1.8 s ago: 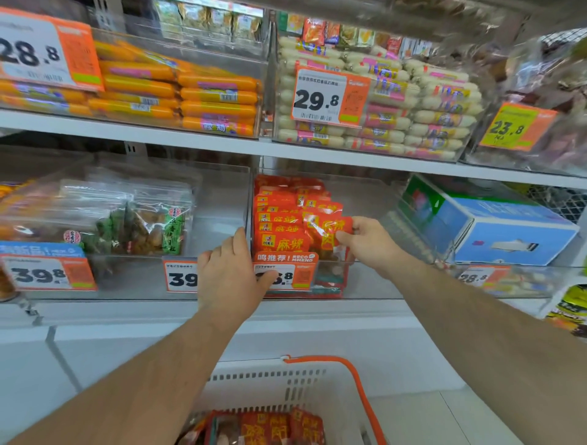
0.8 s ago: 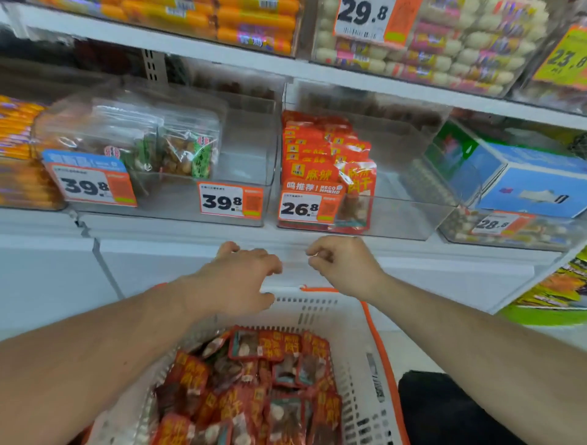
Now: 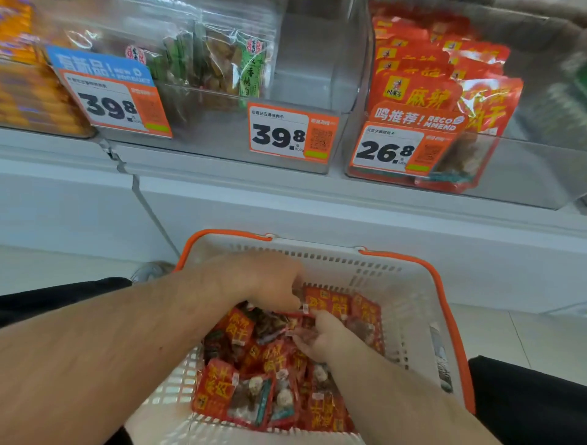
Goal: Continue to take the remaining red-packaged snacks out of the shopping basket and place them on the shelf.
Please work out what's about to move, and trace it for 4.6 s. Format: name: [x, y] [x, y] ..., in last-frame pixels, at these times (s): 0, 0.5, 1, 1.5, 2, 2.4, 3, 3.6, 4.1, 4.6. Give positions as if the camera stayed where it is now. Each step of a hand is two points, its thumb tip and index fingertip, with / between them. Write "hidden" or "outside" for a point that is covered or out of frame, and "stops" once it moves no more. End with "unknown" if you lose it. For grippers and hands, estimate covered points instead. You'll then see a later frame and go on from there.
red snack packet: [305, 314] [300, 311] [352, 235] [506, 131] [569, 44] [509, 91] [476, 137] [497, 145] stops
red snack packet: hidden hidden hidden hidden hidden hidden hidden [340, 402] [340, 402] [328, 373]
left hand: [301, 299]/[295, 293] [298, 297]/[294, 278] [352, 251]/[342, 224] [445, 175]/[454, 125] [396, 129]/[360, 86] [398, 126]/[357, 82] [397, 128]/[355, 80] [382, 188]/[391, 133] [320, 311]/[331, 280] [318, 315]/[323, 289]
right hand: [306, 313]/[300, 322] [314, 306]/[309, 308] [375, 217]/[362, 212] [499, 125]/[509, 133] [586, 20]/outside [520, 74]/[520, 86] [481, 122]/[477, 128] [465, 166]/[467, 162] [326, 348]/[332, 350] [331, 342]/[342, 346]

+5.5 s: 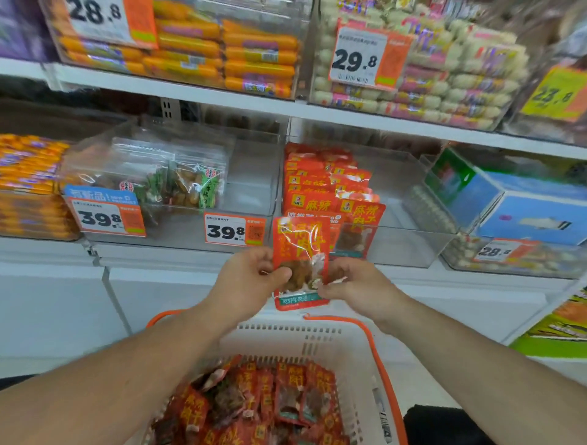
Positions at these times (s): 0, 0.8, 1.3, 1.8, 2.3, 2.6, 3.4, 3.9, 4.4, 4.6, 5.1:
red snack packet: [301, 261] [389, 189] [367, 206] [360, 221] [362, 216] [356, 217] stops
left hand: [288, 269]/[289, 264] [319, 229]/[275, 178] [314, 228]/[277, 179] [315, 229]/[279, 180] [316, 222]/[282, 179] [318, 217]/[283, 184] [307, 161]/[296, 157] [297, 161]/[293, 160] stops
right hand: [315, 290]/[315, 282] [387, 194]/[385, 195] [370, 204]/[369, 212] [367, 220]/[366, 227] [364, 221]/[361, 231] [403, 161]/[408, 178] [386, 144]/[355, 186] [371, 154]/[365, 169] [351, 170]/[345, 169] [352, 170]/[344, 169] [358, 187]/[360, 189]

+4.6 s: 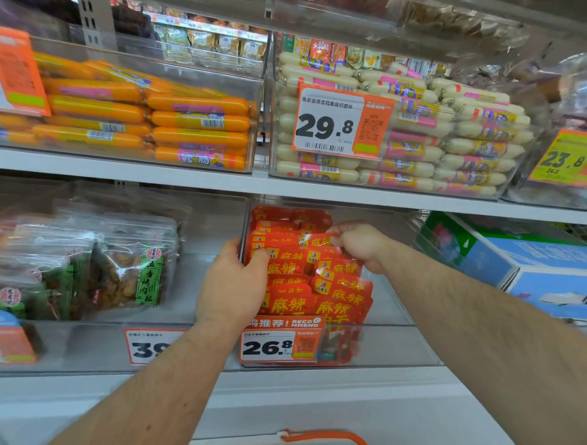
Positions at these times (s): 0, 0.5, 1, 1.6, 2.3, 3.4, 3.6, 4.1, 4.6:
red snack packet: [338, 327] [338, 327] [338, 327] [338, 326] [337, 327] [352, 325] [354, 326] [356, 323] [348, 314]
left hand: [260, 242]/[259, 244] [260, 242]/[259, 241] [260, 242]/[259, 242] [260, 242]/[259, 241] [328, 282]/[337, 280] [338, 293]/[347, 289] [344, 271]/[354, 281] [357, 300]/[347, 280] [348, 285]/[348, 266]
right hand: [333, 241]/[323, 240] [342, 264]/[344, 268] [343, 239]/[330, 290] [345, 241]/[327, 293] [331, 314]/[332, 295] [365, 305]/[372, 310] [366, 307]/[378, 313] [375, 265]/[381, 273] [372, 291]/[358, 289]

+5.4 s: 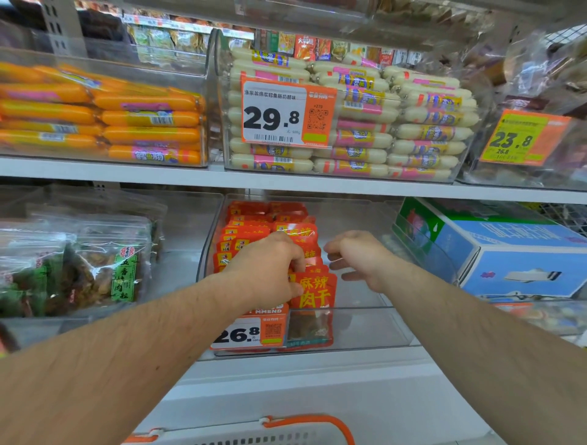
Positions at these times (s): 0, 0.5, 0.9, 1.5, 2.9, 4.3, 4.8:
red snack packet: hidden hidden hidden hidden [249, 440] [327, 222] [323, 225]
left hand: [307, 287]/[306, 269] [306, 290]/[296, 277] [305, 283]/[302, 241] [287, 365]/[294, 336] [233, 442]/[234, 443] unknown
right hand: [324, 245]/[327, 247] [303, 207]/[296, 219] [338, 221]/[309, 266] [301, 322]/[297, 337] [262, 385]/[277, 363] [326, 241]/[331, 237] [321, 235]/[327, 244]

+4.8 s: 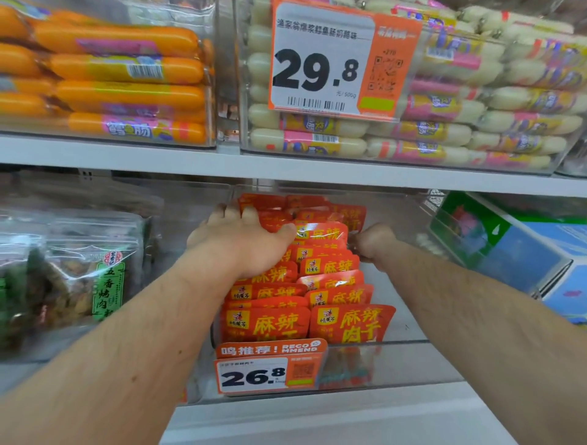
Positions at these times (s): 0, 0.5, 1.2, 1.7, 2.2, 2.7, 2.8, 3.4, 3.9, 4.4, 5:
red snack packet: hidden hidden outside outside outside outside [399, 389] [375, 238] [350, 228] [353, 232] [358, 233]
left hand: [295, 221]/[251, 199] [303, 241]/[295, 214] outside outside outside [315, 320]/[312, 345] [308, 262]/[304, 273] [313, 229]/[266, 206] [314, 231]/[267, 206] [314, 232]/[265, 207] [320, 428]/[323, 385]
right hand: [345, 234]/[350, 244] [371, 217]/[369, 221] outside outside outside [351, 444]/outside [395, 377]/[390, 386] [366, 238]/[379, 239] [342, 237]/[354, 241] [351, 242]/[360, 248] [368, 311]/[367, 329]

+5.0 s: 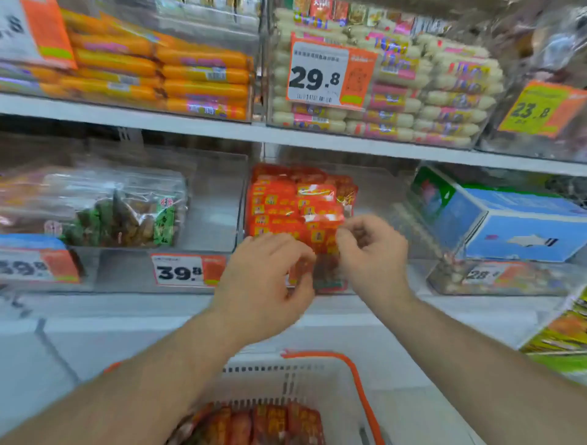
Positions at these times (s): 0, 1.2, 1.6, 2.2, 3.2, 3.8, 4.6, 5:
red snack packet: hidden outside [279, 399] [328, 283] [349, 207] stops
left hand: [308, 273]/[311, 260] outside/[263, 444] [284, 405]/[278, 395] [311, 238]/[316, 255] [297, 201]/[271, 180] [297, 199]/[271, 176] [302, 262]/[297, 223] [246, 381]/[256, 345]
right hand: [340, 229]/[337, 235] outside [280, 367]/[280, 355] [325, 276]/[314, 284] [348, 207]/[355, 213] [343, 212]/[346, 220] [331, 201]/[333, 195] [263, 341]/[266, 343]

